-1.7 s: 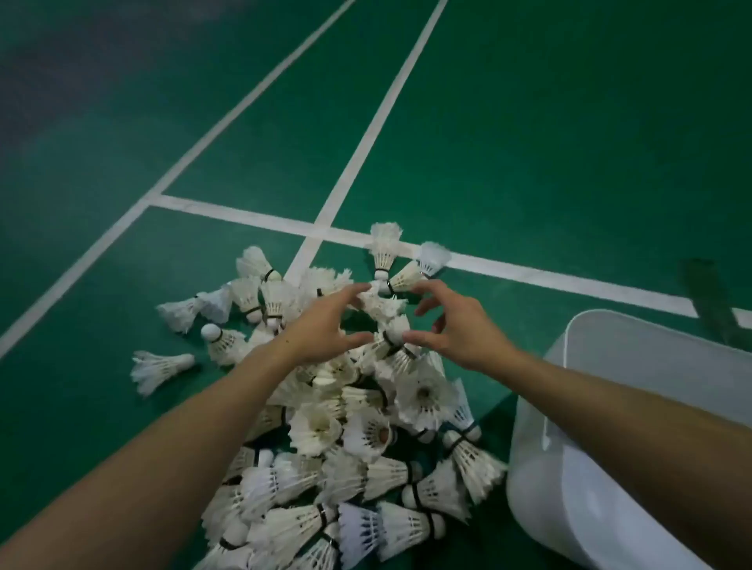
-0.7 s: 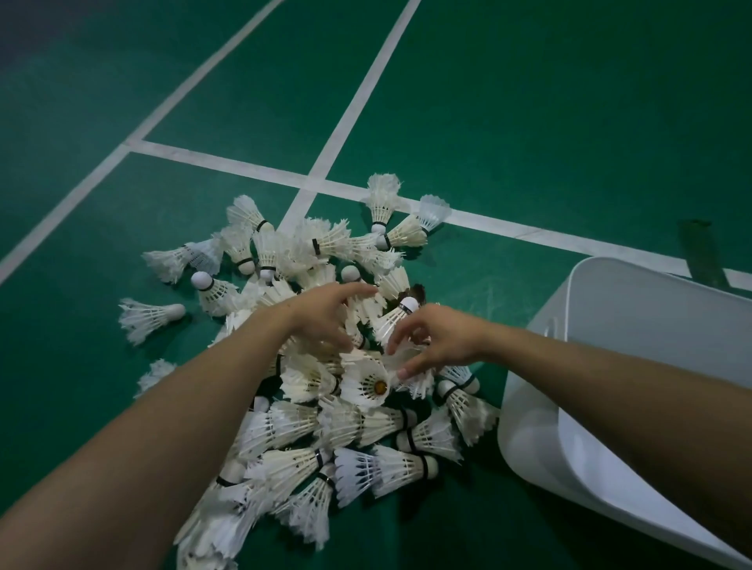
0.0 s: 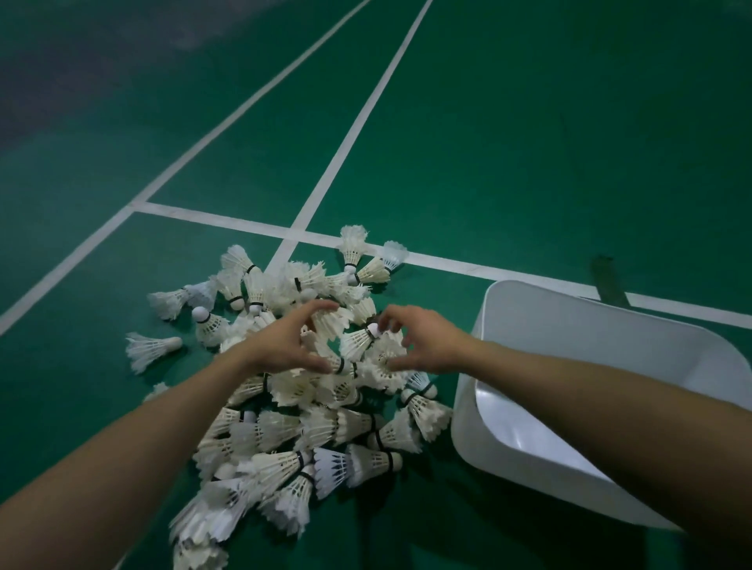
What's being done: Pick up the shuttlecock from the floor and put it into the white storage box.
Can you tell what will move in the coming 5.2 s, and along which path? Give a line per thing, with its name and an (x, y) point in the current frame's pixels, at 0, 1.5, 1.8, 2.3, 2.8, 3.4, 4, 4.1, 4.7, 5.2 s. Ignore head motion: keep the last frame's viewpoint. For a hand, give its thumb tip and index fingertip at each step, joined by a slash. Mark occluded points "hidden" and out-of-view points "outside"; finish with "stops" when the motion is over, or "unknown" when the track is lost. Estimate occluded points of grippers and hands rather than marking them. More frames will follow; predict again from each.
white feather shuttlecock: (384, 361) (497, 298) (561, 306) (517, 357) (495, 367) (495, 358) (490, 367) stops
white feather shuttlecock: (330, 363) (406, 327) (496, 311) (497, 313) (497, 309) (506, 311) (533, 326) (532, 324) (562, 354) (540, 370)
white feather shuttlecock: (329, 321) (418, 268) (513, 251) (514, 262) (511, 261) (517, 260) (550, 279) (554, 281) (521, 275) (529, 275)
left hand: (334, 367)/(341, 304) (413, 350)/(435, 251) (512, 333)/(529, 238) (504, 328)/(521, 249) (508, 327)/(512, 247) (514, 327)/(523, 247) (566, 342)/(559, 265) (570, 337)/(563, 267) (530, 298)/(538, 270) (545, 285)/(541, 265)
right hand: (384, 363)/(377, 329) (500, 311)/(500, 263) (560, 313)/(559, 268) (530, 372)/(527, 345) (504, 371)/(507, 353) (491, 366)/(506, 338) (528, 366)/(546, 312) (523, 355)/(554, 309) (559, 357)/(564, 328) (535, 386)/(557, 355)

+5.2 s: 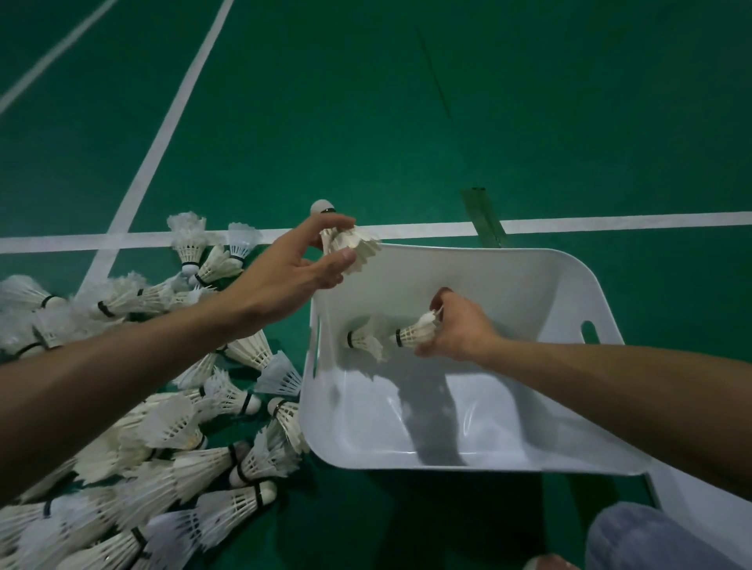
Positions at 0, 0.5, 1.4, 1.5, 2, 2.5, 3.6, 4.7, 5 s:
white feather shuttlecock: (419, 331) (386, 338) stops
white feather shuttlecock: (343, 240) (352, 242) (393, 290) (401, 316) (423, 317) (442, 334) (419, 335) (409, 338) (409, 338)
left hand: (356, 249)/(362, 222) (357, 252)/(367, 226) (385, 297)/(411, 259) (383, 313)/(402, 273) (406, 336)/(416, 295) (404, 335)/(399, 290) (386, 356)/(397, 306) (404, 366)/(394, 288) (387, 354)/(389, 271)
right hand: (411, 354)/(431, 312) (391, 360)/(396, 319) (404, 337)/(417, 299) (415, 340)/(422, 299) (432, 326)/(446, 300) (436, 343)/(433, 318) (420, 349)/(427, 310) (421, 343)/(432, 297) (416, 351)/(415, 302)

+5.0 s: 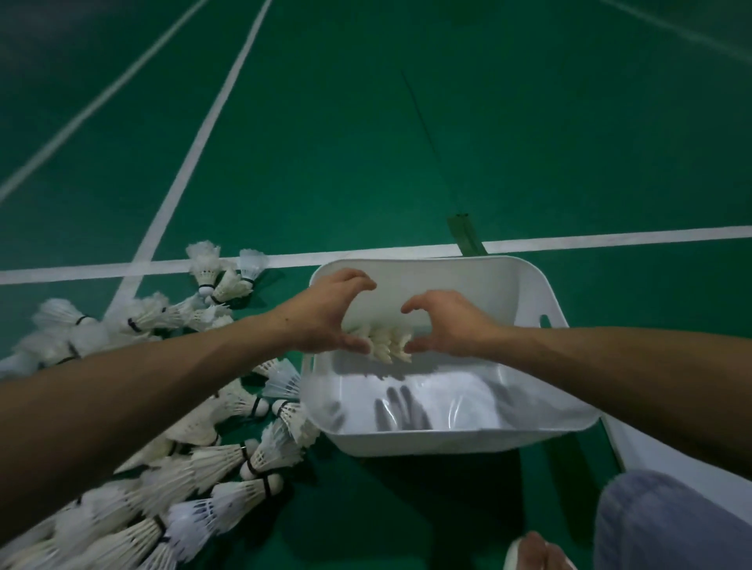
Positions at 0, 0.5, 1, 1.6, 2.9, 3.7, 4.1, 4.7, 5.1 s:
bluish-white shuttlecock: (282, 381) (282, 381) (282, 381) (280, 390) (384, 257) (422, 342) (416, 336) stops
white feather shuttlecock: hidden hidden (214, 363) (214, 363) (307, 237) (377, 283) (377, 284) (424, 328) (434, 322)
white feather shuttlecock: (243, 401) (243, 401) (243, 401) (241, 404) (305, 314) (358, 334) (362, 337) (392, 370) (398, 355)
left hand: (374, 347)/(376, 279) (234, 375)/(229, 309) (214, 415)/(220, 361) (218, 413)/(240, 382) (286, 315)/(291, 233) (359, 326)/(378, 266) (363, 325)/(380, 265) (400, 357)/(435, 315) (399, 342)/(430, 301)
right hand: (401, 347)/(400, 306) (261, 356)/(258, 307) (234, 377)/(226, 344) (267, 393)/(248, 374) (398, 269)/(399, 241) (429, 357)/(431, 335) (422, 358)/(410, 325) (434, 344)/(431, 292) (441, 332)/(427, 293)

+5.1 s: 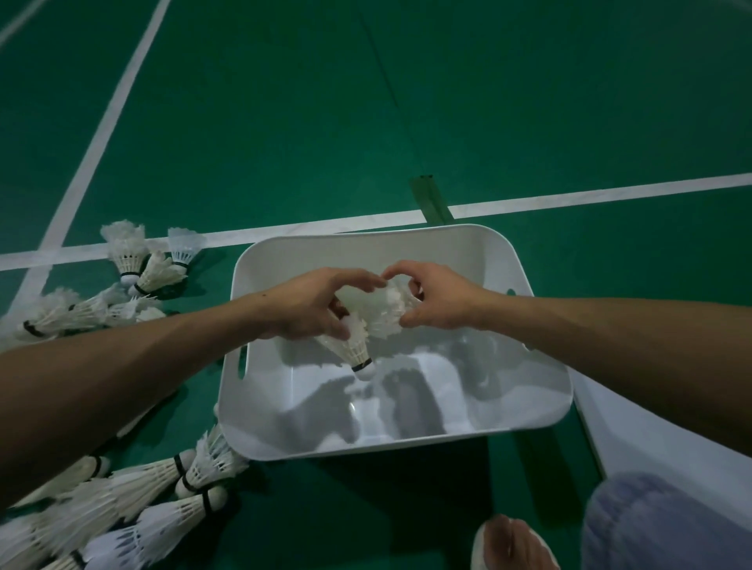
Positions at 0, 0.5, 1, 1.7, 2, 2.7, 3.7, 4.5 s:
white feather shuttlecock: (394, 306) (414, 314) (409, 321) (401, 319) hidden hidden hidden hidden
white feather shuttlecock: (351, 347) (336, 334) (331, 338) (346, 328) (375, 332) (427, 313) (408, 316) (411, 317)
left hand: (349, 335)/(384, 285) (336, 322)/(348, 305) (331, 328)/(343, 311) (338, 317)/(347, 293) (369, 324)/(380, 288) (333, 337)/(396, 298) (340, 315)/(380, 300) (338, 311)/(386, 300)
right hand: (399, 318)/(383, 275) (409, 310)/(428, 313) (409, 304)/(423, 320) (403, 309)/(398, 315) (392, 335)/(384, 297) (427, 308)/(430, 281) (399, 317)/(404, 298) (407, 341)/(412, 301)

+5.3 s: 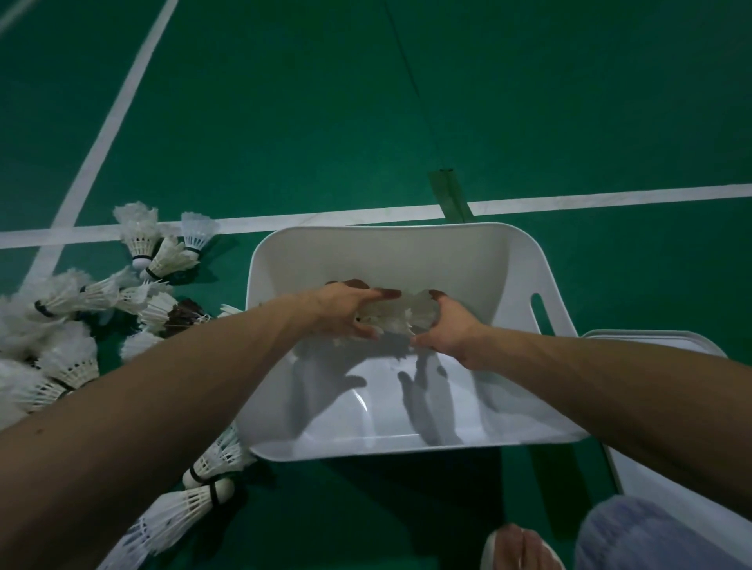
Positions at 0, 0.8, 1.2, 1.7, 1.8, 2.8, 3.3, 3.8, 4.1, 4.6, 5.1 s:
white feather shuttlecock: hidden (241, 328) (241, 328) (248, 335) (247, 334) (183, 277) (384, 229) (464, 300) (463, 302) (439, 312) (443, 312)
white feather shuttlecock: hidden (150, 354) (150, 354) (152, 351) (151, 352) (76, 294) (276, 246) (388, 307) (392, 302) (387, 307) (402, 308)
white feather shuttlecock: hidden (142, 393) (142, 393) (144, 388) (144, 388) (86, 349) (272, 315) (368, 344) (375, 340) (369, 342) (380, 345)
left hand: (379, 334)/(399, 287) (250, 303)/(240, 245) (119, 371)/(112, 322) (143, 395)/(157, 317) (138, 394)/(154, 321) (77, 364)/(84, 269) (262, 332)/(286, 222) (354, 346)/(391, 294) (363, 339)/(396, 290) (361, 341)/(393, 295) (368, 342)/(407, 296)
right hand: (406, 344)/(423, 296) (272, 310)/(281, 259) (144, 357)/(145, 320) (206, 352)/(179, 330) (207, 349)/(181, 330) (198, 277)/(163, 248) (391, 247)/(392, 196) (478, 295)/(467, 267) (479, 300)/(466, 272) (444, 320)/(435, 293) (452, 313)/(456, 277)

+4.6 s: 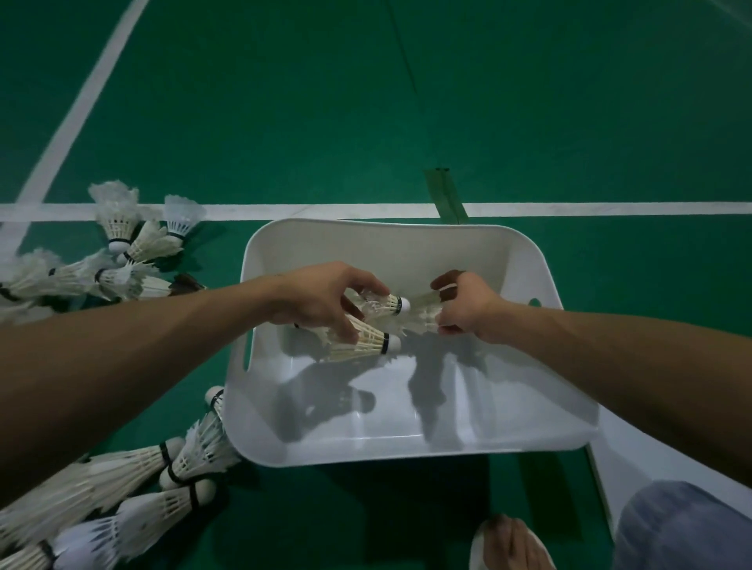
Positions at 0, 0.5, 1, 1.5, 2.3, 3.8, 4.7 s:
white feather shuttlecock: (383, 306) (398, 307) (430, 318) (472, 308) (463, 305) (444, 324) hidden
white feather shuttlecock: (363, 341) (375, 344) (397, 348) (390, 343) (371, 339) (339, 362) (369, 343)
left hand: (355, 339)/(389, 294) (363, 341)/(404, 295) (386, 346)/(433, 282) (395, 337)/(442, 296) (377, 331)/(428, 304) (340, 353)/(393, 313) (347, 348)/(392, 298)
right hand: (437, 320)/(429, 293) (447, 314)/(451, 278) (444, 342)/(425, 282) (470, 308)/(453, 274) (459, 306)/(469, 287) (445, 315)/(432, 317) (406, 330)/(415, 314)

